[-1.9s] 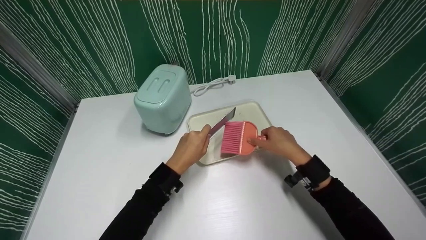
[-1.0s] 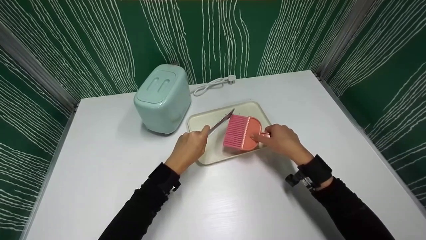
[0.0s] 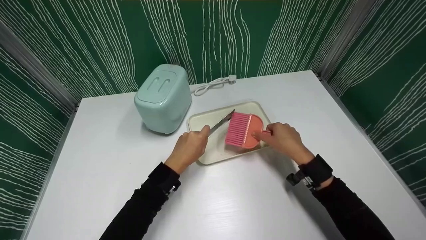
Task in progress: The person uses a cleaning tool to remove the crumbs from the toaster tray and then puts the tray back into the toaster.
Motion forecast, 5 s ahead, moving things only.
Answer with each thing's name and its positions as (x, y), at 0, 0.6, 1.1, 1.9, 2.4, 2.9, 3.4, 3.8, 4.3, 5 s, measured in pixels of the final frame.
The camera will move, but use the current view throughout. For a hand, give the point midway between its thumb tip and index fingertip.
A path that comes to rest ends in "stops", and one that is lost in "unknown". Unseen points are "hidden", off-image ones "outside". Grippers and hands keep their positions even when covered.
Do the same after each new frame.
pink and orange hand brush: (248, 131) (252, 134) (262, 103) (256, 113) (258, 110) (257, 110) (261, 110) (253, 115) (257, 113) (255, 111)
right hand: (271, 136) (275, 137) (283, 113) (277, 120) (280, 119) (279, 118) (283, 120) (275, 124) (278, 121) (278, 121)

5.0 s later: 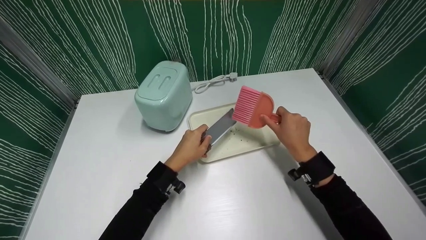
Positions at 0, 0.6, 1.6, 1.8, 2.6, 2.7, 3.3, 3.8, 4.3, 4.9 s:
gray metal crumb tray: (220, 128) (221, 128) (222, 128) (221, 128) (220, 128) (220, 128) (217, 127) (212, 126) (202, 126) (181, 130)
pink and orange hand brush: (257, 109) (259, 111) (276, 104) (281, 104) (293, 112) (292, 112) (292, 117) (291, 120) (289, 119) (292, 120)
left hand: (218, 136) (219, 137) (219, 138) (219, 138) (217, 137) (217, 137) (214, 137) (210, 138) (202, 136) (183, 138)
right hand: (280, 119) (280, 120) (296, 115) (301, 116) (310, 122) (311, 123) (311, 124) (308, 128) (305, 121) (269, 101)

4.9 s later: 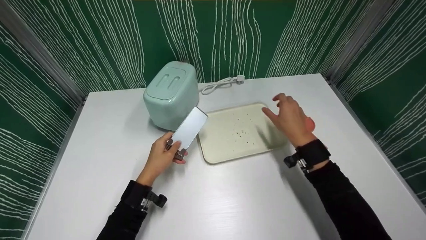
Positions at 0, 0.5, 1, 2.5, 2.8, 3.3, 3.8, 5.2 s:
gray metal crumb tray: (188, 131) (176, 140) (160, 149) (153, 147) (153, 144) (154, 144) (157, 142) (158, 139)
left hand: (190, 138) (179, 148) (162, 157) (155, 153) (156, 150) (157, 149) (162, 145) (160, 140)
right hand: (277, 104) (229, 93) (182, 100) (167, 101) stops

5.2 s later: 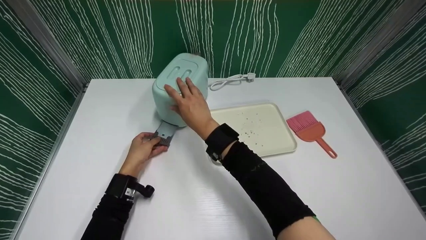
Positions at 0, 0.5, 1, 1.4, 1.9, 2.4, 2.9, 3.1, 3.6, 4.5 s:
gray metal crumb tray: (164, 133) (165, 133) (166, 132) (167, 131) (167, 130) (168, 128) stops
left hand: (166, 135) (170, 137) (170, 135) (170, 133) (171, 131) (171, 129) (172, 127) (172, 127) (174, 125) (175, 124)

